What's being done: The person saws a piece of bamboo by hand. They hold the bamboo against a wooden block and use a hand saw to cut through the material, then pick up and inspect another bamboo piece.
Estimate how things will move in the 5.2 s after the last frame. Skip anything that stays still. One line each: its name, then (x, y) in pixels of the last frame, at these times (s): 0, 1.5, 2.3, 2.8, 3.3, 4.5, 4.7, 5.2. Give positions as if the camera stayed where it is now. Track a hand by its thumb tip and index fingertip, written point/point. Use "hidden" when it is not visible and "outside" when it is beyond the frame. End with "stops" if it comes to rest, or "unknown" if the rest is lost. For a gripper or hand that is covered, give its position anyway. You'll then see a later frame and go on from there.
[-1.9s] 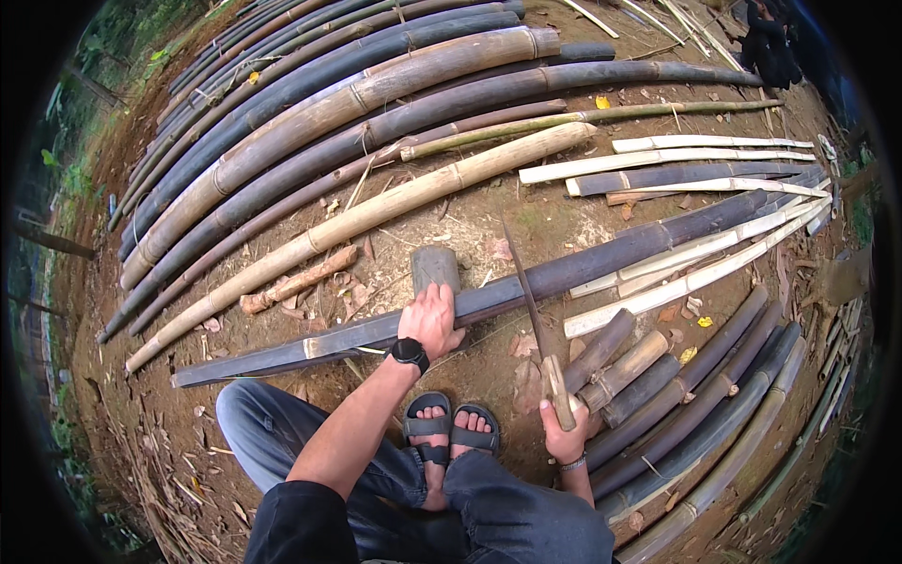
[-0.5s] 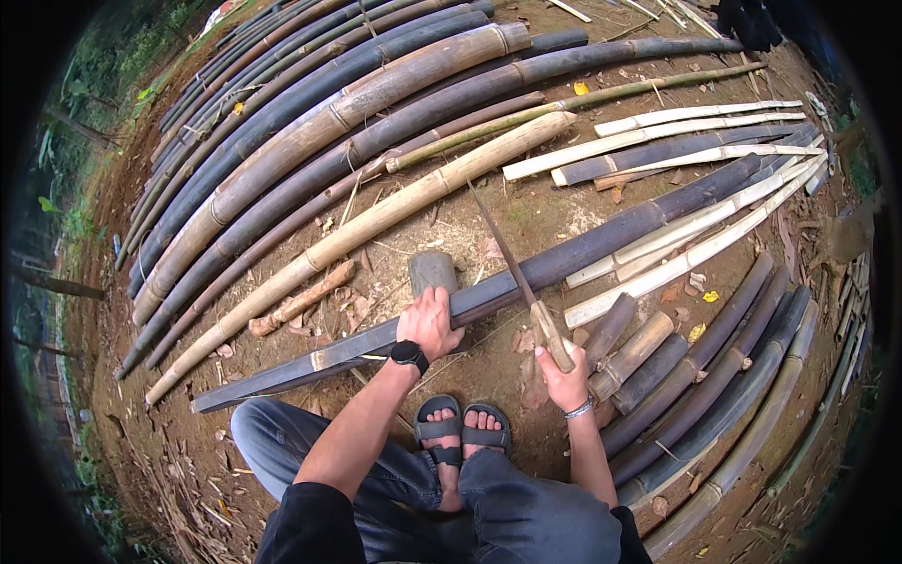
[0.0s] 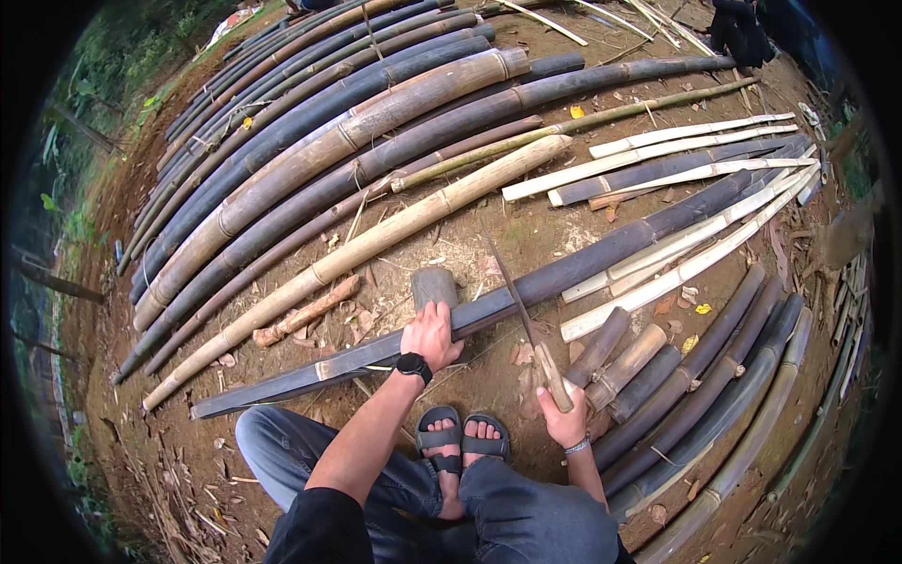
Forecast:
hand saw with wooden handle: (533, 331) (534, 331) (537, 327) (528, 305) (535, 337) (535, 343) (538, 345) (536, 338)
flat dark bamboo strip: (350, 361) (351, 362) (353, 357) (353, 359) (351, 360) (346, 360) (347, 359) (323, 289)
left hand: (458, 338)/(442, 316) (463, 337)/(446, 314) (466, 337)/(450, 314) (466, 340)/(449, 314) (461, 338)/(446, 313) (461, 333)/(441, 307) (464, 328)/(446, 305) (399, 245)/(381, 225)
right hand: (539, 384)/(544, 390) (542, 389)/(546, 394) (548, 390)/(553, 397) (542, 370)/(546, 377) (547, 395)/(553, 402) (549, 413)/(552, 420) (557, 409)/(559, 415) (557, 410)/(558, 414)

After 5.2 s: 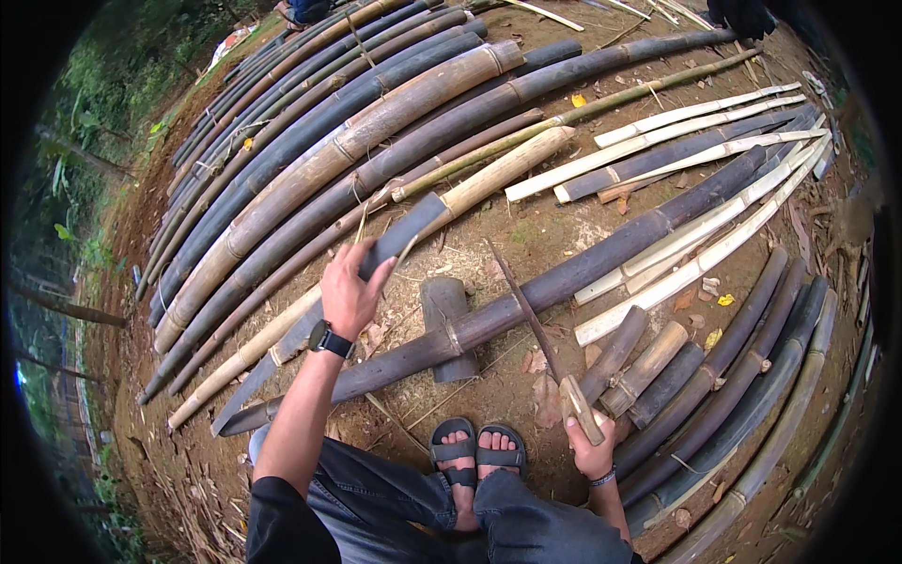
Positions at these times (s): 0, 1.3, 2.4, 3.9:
flat dark bamboo strip: (324, 310) (295, 206) (351, 279) (351, 279)
left hand: (390, 263)/(372, 243) (324, 184)/(311, 165) (503, 343)/(483, 310) (496, 335)/(481, 313)

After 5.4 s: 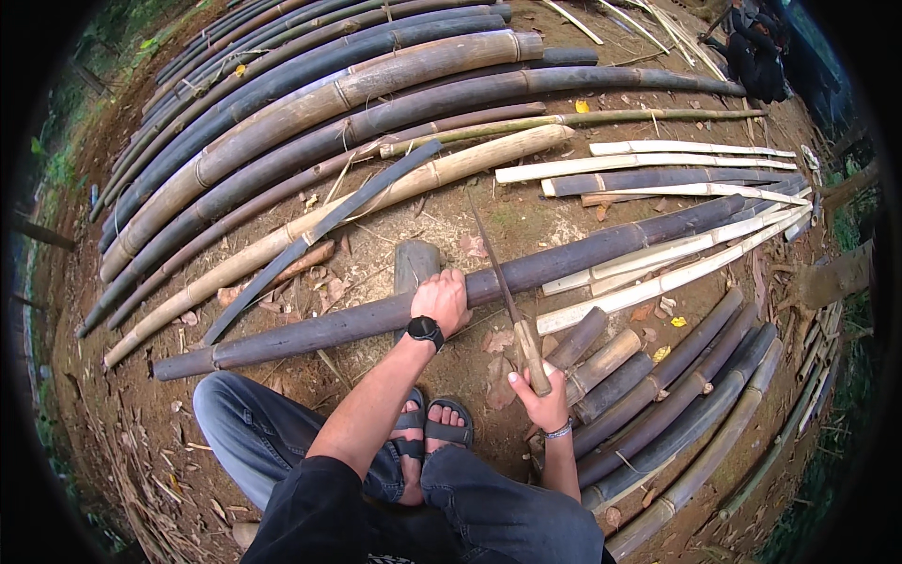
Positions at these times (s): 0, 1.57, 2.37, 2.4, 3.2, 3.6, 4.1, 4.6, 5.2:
hand saw with wooden handle: (509, 302) (514, 323) (509, 294) (507, 297) (513, 347) (517, 321) (509, 320) (508, 316) (514, 350)
right hand: (513, 375)/(528, 384) (516, 392)/(531, 407) (514, 374)/(524, 391) (512, 376)/(524, 394) (514, 414)/(525, 426) (518, 393)/(530, 408) (515, 397)/(527, 412) (513, 389)/(524, 404) (517, 417)/(528, 430)

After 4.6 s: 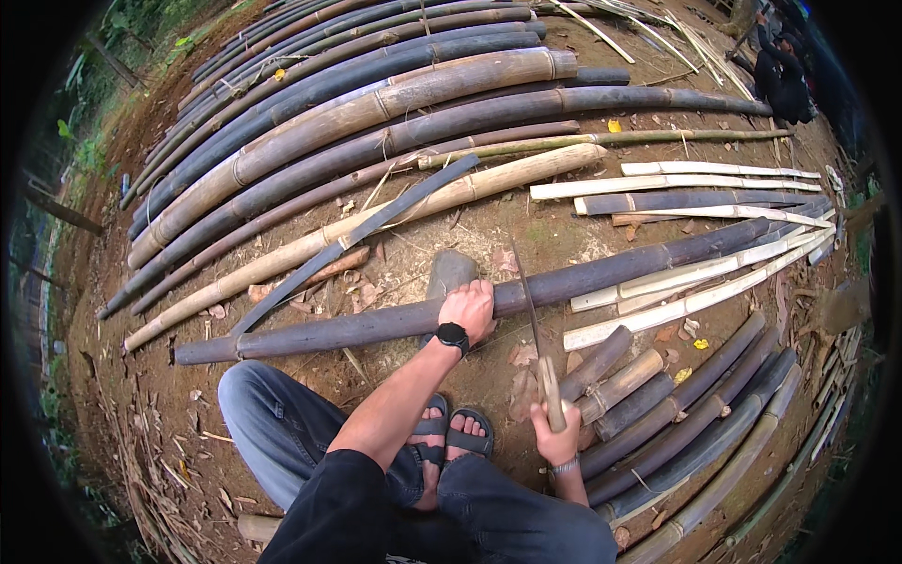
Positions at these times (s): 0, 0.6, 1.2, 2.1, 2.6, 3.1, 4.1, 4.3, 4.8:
hand saw with wooden handle: (534, 330) (538, 363) (528, 336) (541, 328) (539, 337) (536, 325) (514, 345) (501, 354) (524, 356)
long dark bamboo pole: (538, 290) (536, 292) (531, 288) (540, 292) (537, 289) (538, 291) (523, 273) (519, 284) (520, 295)
left hand: (491, 320)/(481, 295) (488, 319)/(477, 294) (482, 316)/(473, 292) (490, 320)/(482, 297) (489, 311)/(482, 292) (491, 316)/(480, 292) (462, 303)/(447, 278) (459, 317)/(443, 291) (437, 344)/(419, 305)
right hand: (534, 401)/(544, 417) (537, 428)/(547, 441) (524, 413)/(537, 427) (540, 401)/(548, 417) (536, 416)/(546, 432) (535, 395)/(542, 411) (514, 421)/(519, 435) (500, 428)/(506, 441) (522, 434)/(528, 449)

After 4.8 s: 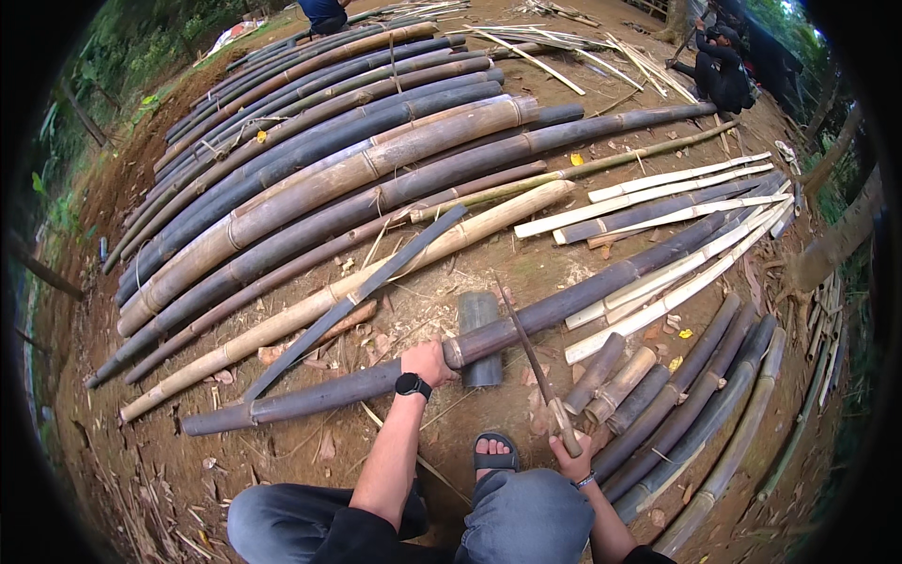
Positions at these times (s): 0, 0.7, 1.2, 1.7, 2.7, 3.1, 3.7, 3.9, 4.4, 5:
hand saw with wooden handle: (538, 372) (546, 341) (547, 342) (546, 338) (549, 350) (542, 324) (548, 331) (546, 348) (544, 311) (542, 323)
long dark bamboo pole: (524, 321) (538, 293) (538, 293) (537, 290) (530, 297) (534, 295) (538, 295) (533, 301) stops
left hand: (458, 377)/(435, 345) (468, 336)/(452, 313) (496, 341)/(468, 285) (507, 323)/(486, 286) (508, 326)/(493, 297) (505, 323)/(491, 300) (509, 325)/(497, 299) stops
right hand: (551, 439)/(559, 452) (555, 408)/(562, 423) (554, 406)/(563, 420) (557, 405)/(564, 417) (558, 416)/(571, 428) (555, 399)/(562, 411) (560, 397)/(569, 409) (556, 408)/(564, 420) (553, 385)/(562, 396) (550, 390)/(558, 402)

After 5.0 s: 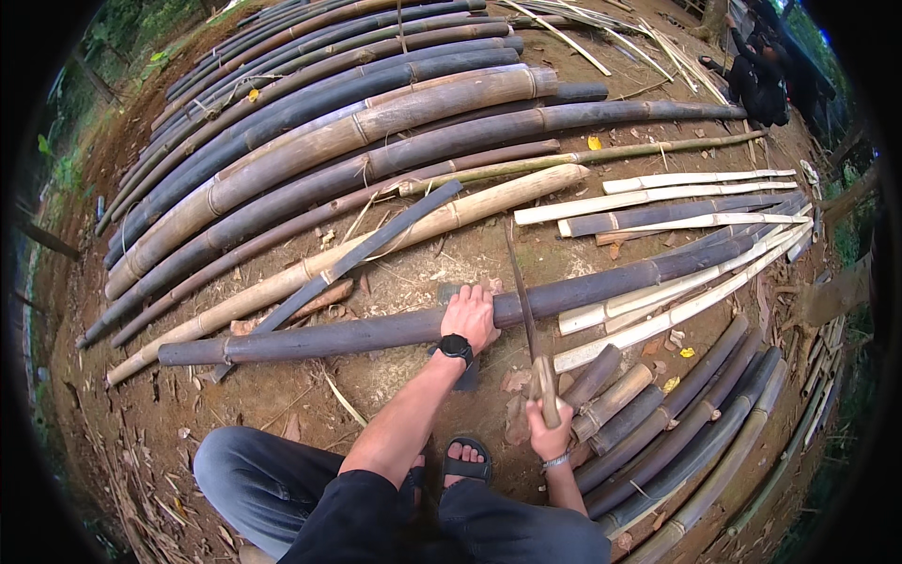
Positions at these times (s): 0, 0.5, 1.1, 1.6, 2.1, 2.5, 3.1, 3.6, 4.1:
hand saw with wooden handle: (530, 329) (533, 359) (528, 334) (530, 330) (532, 348) (535, 373) (530, 365) (525, 329) (530, 344)
right hand: (528, 406)/(536, 420) (533, 429)/(539, 442) (529, 415)/(539, 429) (529, 411)/(537, 426) (531, 419)/(537, 434) (532, 436)/(540, 450) (525, 423)/(533, 438) (523, 408)/(531, 425) (528, 413)/(534, 426)

